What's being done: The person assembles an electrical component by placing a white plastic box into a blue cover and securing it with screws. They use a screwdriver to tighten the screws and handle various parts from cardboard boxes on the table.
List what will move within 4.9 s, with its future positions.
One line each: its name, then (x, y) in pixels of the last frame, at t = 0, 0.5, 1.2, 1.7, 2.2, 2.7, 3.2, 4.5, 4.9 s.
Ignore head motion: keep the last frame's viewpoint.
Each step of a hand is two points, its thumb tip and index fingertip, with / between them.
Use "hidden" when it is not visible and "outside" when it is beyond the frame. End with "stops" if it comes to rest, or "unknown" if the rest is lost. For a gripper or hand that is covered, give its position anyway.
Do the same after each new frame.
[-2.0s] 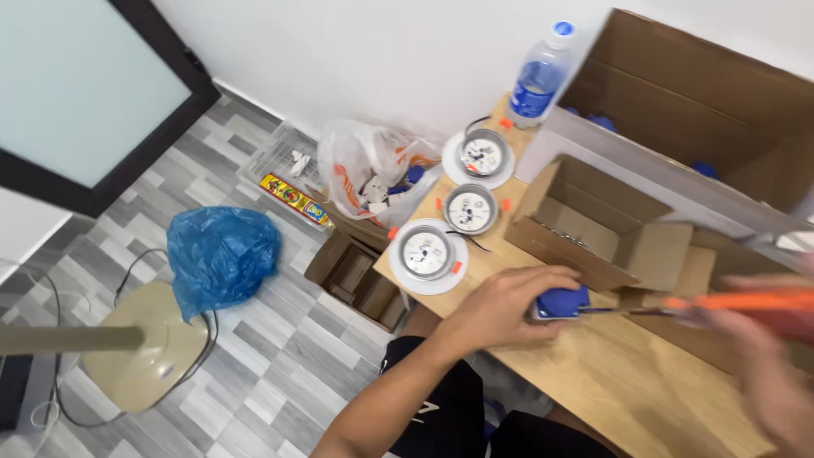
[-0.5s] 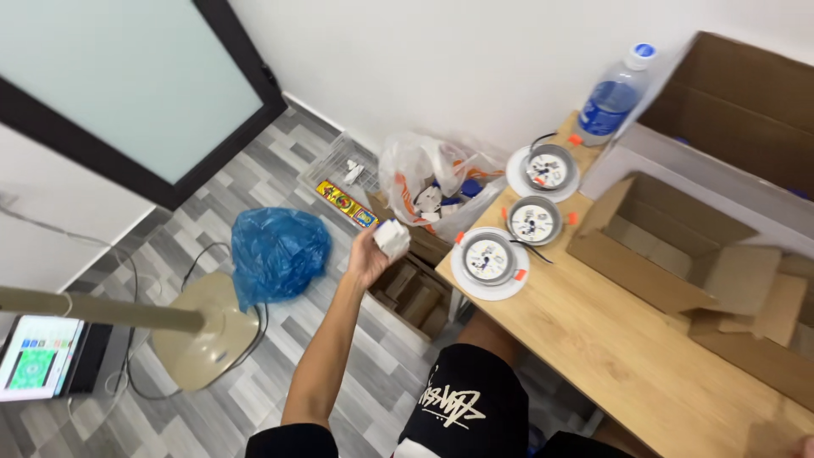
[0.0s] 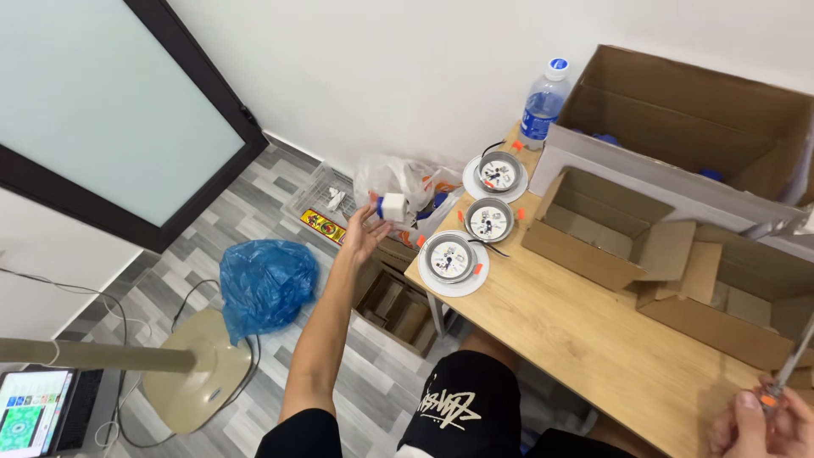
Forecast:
orange-handled screwdriver: (781, 379) (747, 368) (693, 362) (681, 361) (666, 366) (619, 372) (615, 357) (620, 352) (620, 352)
blue socket cover with black core: hidden hidden hidden hidden (599, 153) (651, 135) (636, 275) (598, 373) (596, 374)
left hand: (371, 205)/(375, 206) (370, 147)/(382, 146) (693, 187)/(686, 172) (624, 181)/(616, 140) (596, 161)/(608, 130) (641, 143)/(637, 129) (629, 295)/(652, 240) (608, 413)/(611, 359) (605, 413)/(611, 359)
right hand: (739, 391)/(759, 382) (721, 393)/(746, 379) (686, 392)/(699, 365) (685, 391)/(692, 367) (678, 396)/(684, 371) (639, 399)/(650, 383) (627, 381)/(640, 366) (727, 313)/(713, 280) (749, 310)/(725, 299)

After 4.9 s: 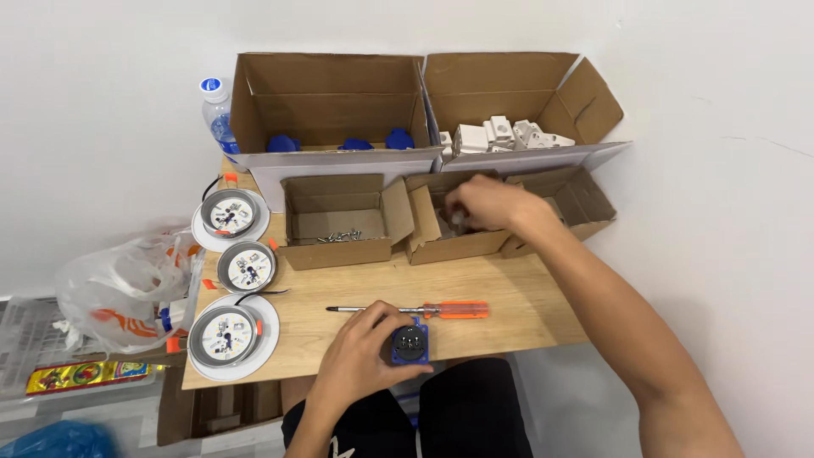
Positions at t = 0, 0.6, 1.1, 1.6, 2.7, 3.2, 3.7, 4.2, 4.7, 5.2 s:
black rubber gasket: hidden hidden hidden hidden (508, 221) (424, 328) (410, 334) (412, 332) stops
left hand: (431, 369)/(412, 323) (424, 359)/(413, 319) (420, 356)/(414, 318) (420, 356)/(414, 317) (432, 364)/(414, 315) (421, 364)/(410, 304) (420, 362)/(410, 301) (420, 359)/(409, 300) stops
right hand: (469, 220)/(454, 220) (517, 181)/(519, 178) (554, 215)/(539, 212) (560, 215)/(552, 217) (521, 225)/(515, 203) (444, 327)/(440, 316) (428, 332)/(424, 322) (429, 328)/(422, 318) (430, 330)/(422, 315) (425, 350)/(423, 328)

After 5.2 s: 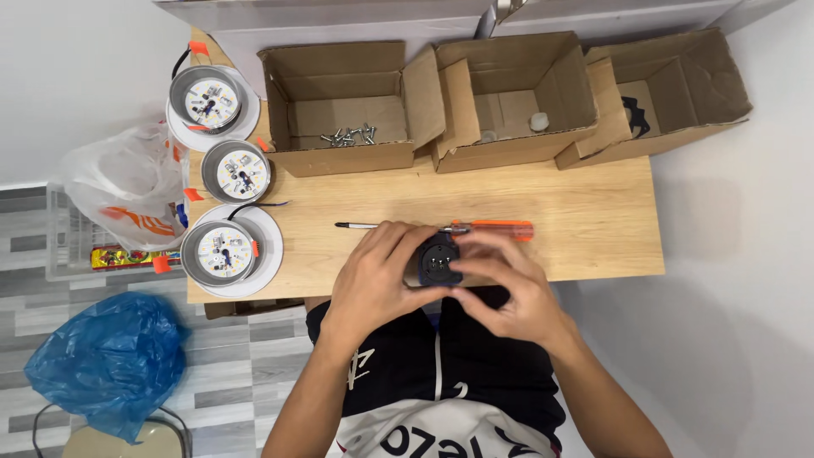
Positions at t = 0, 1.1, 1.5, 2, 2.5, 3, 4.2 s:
blue socket cover with black core: (439, 261) (440, 258) (443, 261) (446, 269) (456, 267) (463, 272) (464, 273)
black rubber gasket: (439, 260) (440, 257) (443, 261) (446, 270) (457, 271) (463, 277) (464, 276)
left hand: (447, 289)/(435, 231) (426, 281)/(428, 288) (425, 280)/(426, 283) (433, 286)/(429, 290) (440, 284)/(447, 259) (450, 279)/(453, 266) (464, 283)/(463, 260)
right hand: (450, 286)/(449, 261) (460, 274)/(455, 277) (461, 277)/(456, 278) (465, 275)/(463, 265) (474, 261)/(468, 253) (477, 268)/(478, 265) (477, 267)/(481, 267)

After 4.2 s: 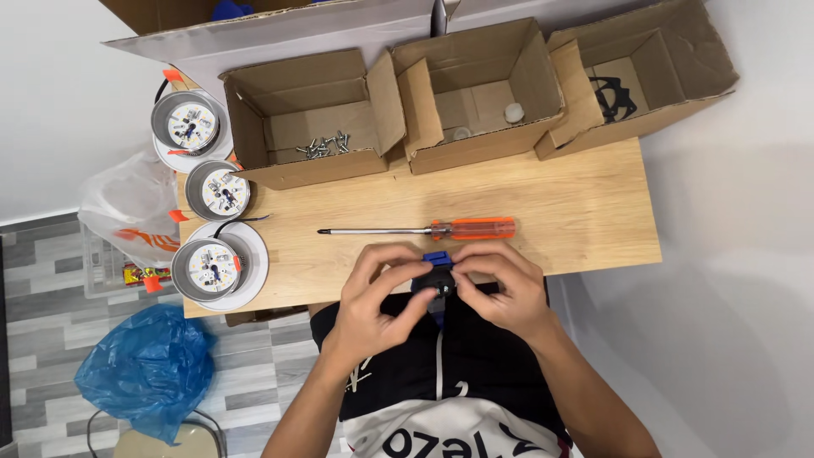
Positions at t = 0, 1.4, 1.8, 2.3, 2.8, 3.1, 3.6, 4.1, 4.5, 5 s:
blue socket cover with black core: (435, 275) (416, 282) (413, 284) (413, 281) (412, 283) (414, 282) (410, 283) (335, 281) (339, 272) (349, 276)
black rubber gasket: (435, 279) (418, 284) (414, 286) (414, 282) (414, 284) (415, 284) (412, 284) (335, 284) (341, 274) (352, 276)
white plastic socket box: hidden outside outside outside outside outside outside (427, 260) (418, 269) (410, 286)
left hand: (433, 286)/(429, 263) (436, 303)/(411, 248) (434, 304)/(408, 250) (433, 301)/(408, 247) (433, 302)/(408, 248) (433, 301)/(407, 247) (430, 299)/(405, 247) (347, 304)/(322, 250) (332, 302)/(317, 241) (367, 312)/(329, 241)
right hand: (453, 268)/(455, 267) outside outside outside outside outside (514, 52)/outside (407, 292)/(439, 228) (397, 295)/(418, 237) (395, 308)/(397, 253)

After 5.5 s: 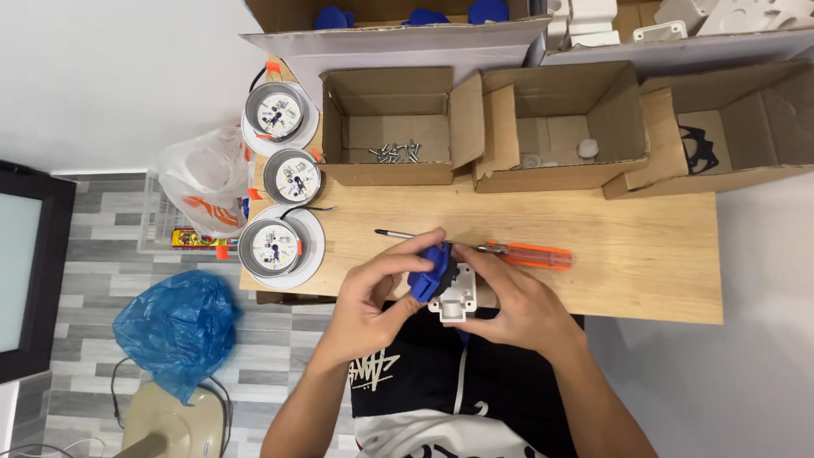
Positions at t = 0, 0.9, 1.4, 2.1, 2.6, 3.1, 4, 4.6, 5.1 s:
blue socket cover with black core: (431, 274) (453, 297) stops
left hand: (437, 297)/(433, 264) (438, 321)/(480, 306) (462, 328)/(470, 269) (462, 323)/(466, 264) (461, 317)/(463, 270) (457, 322)/(459, 274) stops
right hand: (450, 319)/(460, 248) (456, 320)/(466, 238) (455, 322)/(467, 236) (459, 320)/(465, 238) (456, 320)/(463, 246) (458, 323)/(460, 249) (543, 147)/(527, 116) (556, 159)/(548, 156) (540, 178)/(529, 176)

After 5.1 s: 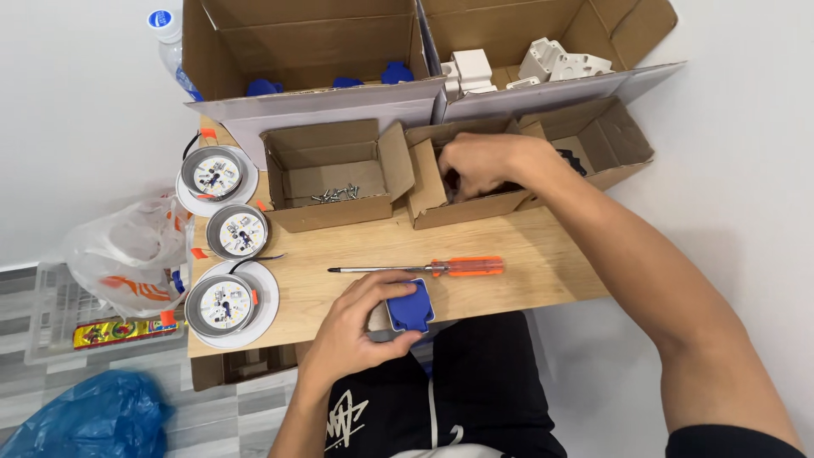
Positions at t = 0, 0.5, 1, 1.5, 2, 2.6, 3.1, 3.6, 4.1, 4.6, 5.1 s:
blue socket cover with black core: (408, 307) (408, 306) (410, 300) (401, 290) (381, 283) (385, 282) (386, 284) (387, 287) (389, 290) stops
white plastic socket box: (406, 310) (404, 310) (405, 304) (404, 300) (405, 286) (405, 284) (404, 284) (405, 287) (404, 289) (406, 289) (404, 297)
small white plastic plug: hidden (460, 171) (502, 179) (485, 250) (434, 287) (425, 288) (422, 289) (423, 292) (426, 295) stops
left hand: (420, 333)/(413, 289) (422, 338)/(412, 287) (425, 330)/(413, 280) (427, 318)/(395, 266) (416, 308)/(385, 249) (418, 306)/(389, 251) (417, 309)/(390, 253) (418, 311)/(391, 256) (422, 319)/(393, 259) (419, 315)/(392, 257) (416, 321)/(392, 264)
right hand: (462, 199)/(454, 199) (469, 179)/(461, 178) (488, 192)/(491, 180) (481, 264)/(478, 239) (433, 300)/(433, 280) (428, 295)/(426, 290) (427, 290)/(420, 293) (426, 295)/(422, 294) (422, 301)/(432, 292) (432, 305)/(423, 289) (425, 303)/(428, 283)

